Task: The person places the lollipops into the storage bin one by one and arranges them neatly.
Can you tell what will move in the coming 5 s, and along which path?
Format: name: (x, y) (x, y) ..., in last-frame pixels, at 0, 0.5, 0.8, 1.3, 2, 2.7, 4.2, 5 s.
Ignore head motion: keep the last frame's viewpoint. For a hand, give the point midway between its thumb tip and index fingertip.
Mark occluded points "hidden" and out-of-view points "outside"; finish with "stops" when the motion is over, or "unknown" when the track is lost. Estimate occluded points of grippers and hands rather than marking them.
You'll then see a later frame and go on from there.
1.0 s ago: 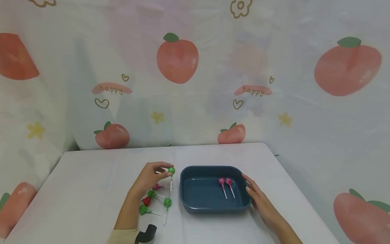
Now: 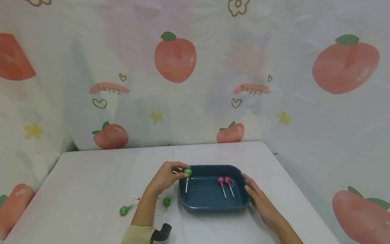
green lollipop: (188, 174) (194, 174) (200, 175) (204, 175) (211, 176) (213, 178) stops
left hand: (196, 172) (202, 172) (207, 173) (212, 173) (219, 174) (221, 176) stops

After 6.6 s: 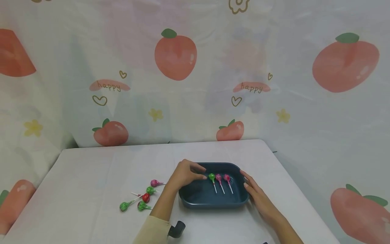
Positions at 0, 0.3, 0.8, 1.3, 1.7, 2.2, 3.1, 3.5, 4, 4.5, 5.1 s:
left hand: (212, 174) (211, 176) (206, 178) (196, 177) (189, 176) (177, 176) (166, 179) (165, 177) (163, 178) (162, 181) (160, 183)

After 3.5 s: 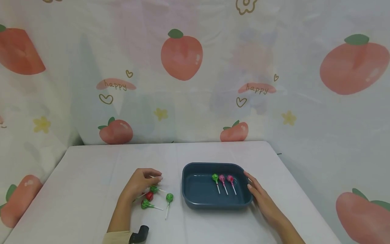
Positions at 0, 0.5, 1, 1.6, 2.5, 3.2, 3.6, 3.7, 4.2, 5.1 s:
pink lollipop: hidden (157, 180) (156, 182) (156, 184) (159, 182) (164, 176) (168, 174) (170, 173) (176, 171) (190, 170)
left hand: (169, 176) (166, 178) (166, 180) (163, 182) (167, 180) (172, 174) (177, 173) (178, 171) (185, 169) (199, 169)

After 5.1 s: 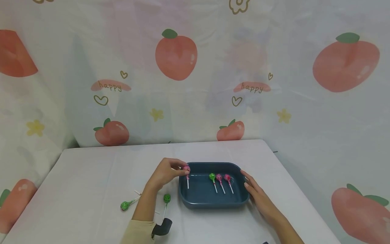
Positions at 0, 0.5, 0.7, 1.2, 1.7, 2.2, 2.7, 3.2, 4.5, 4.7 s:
pink lollipop: (186, 170) (194, 172) (196, 173) (201, 173) (206, 175) (206, 176) stops
left hand: (195, 169) (202, 170) (205, 171) (209, 171) (214, 173) (214, 175) (214, 175) (214, 174) (213, 169) (210, 169)

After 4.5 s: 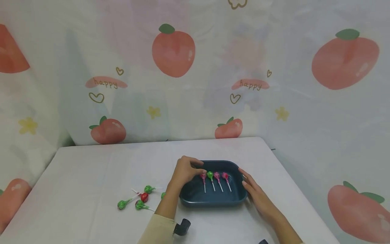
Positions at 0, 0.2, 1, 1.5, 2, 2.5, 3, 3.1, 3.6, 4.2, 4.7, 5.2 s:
left hand: (211, 168) (209, 168) (198, 175) (178, 178) (166, 181) (163, 180) (164, 183) (163, 183) (157, 182) (152, 184) stops

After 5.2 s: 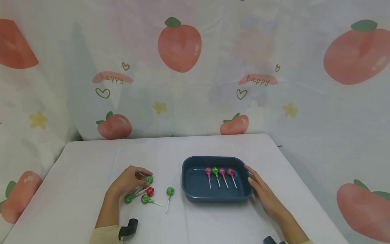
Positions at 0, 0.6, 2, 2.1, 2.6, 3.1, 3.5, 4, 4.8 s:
green lollipop: (149, 180) (149, 176) (172, 167) (174, 166) (182, 165) (190, 165) (194, 165) (199, 164) (203, 168)
left hand: (158, 181) (158, 176) (180, 166) (182, 166) (191, 164) (198, 163) (203, 163) (209, 164) (212, 167)

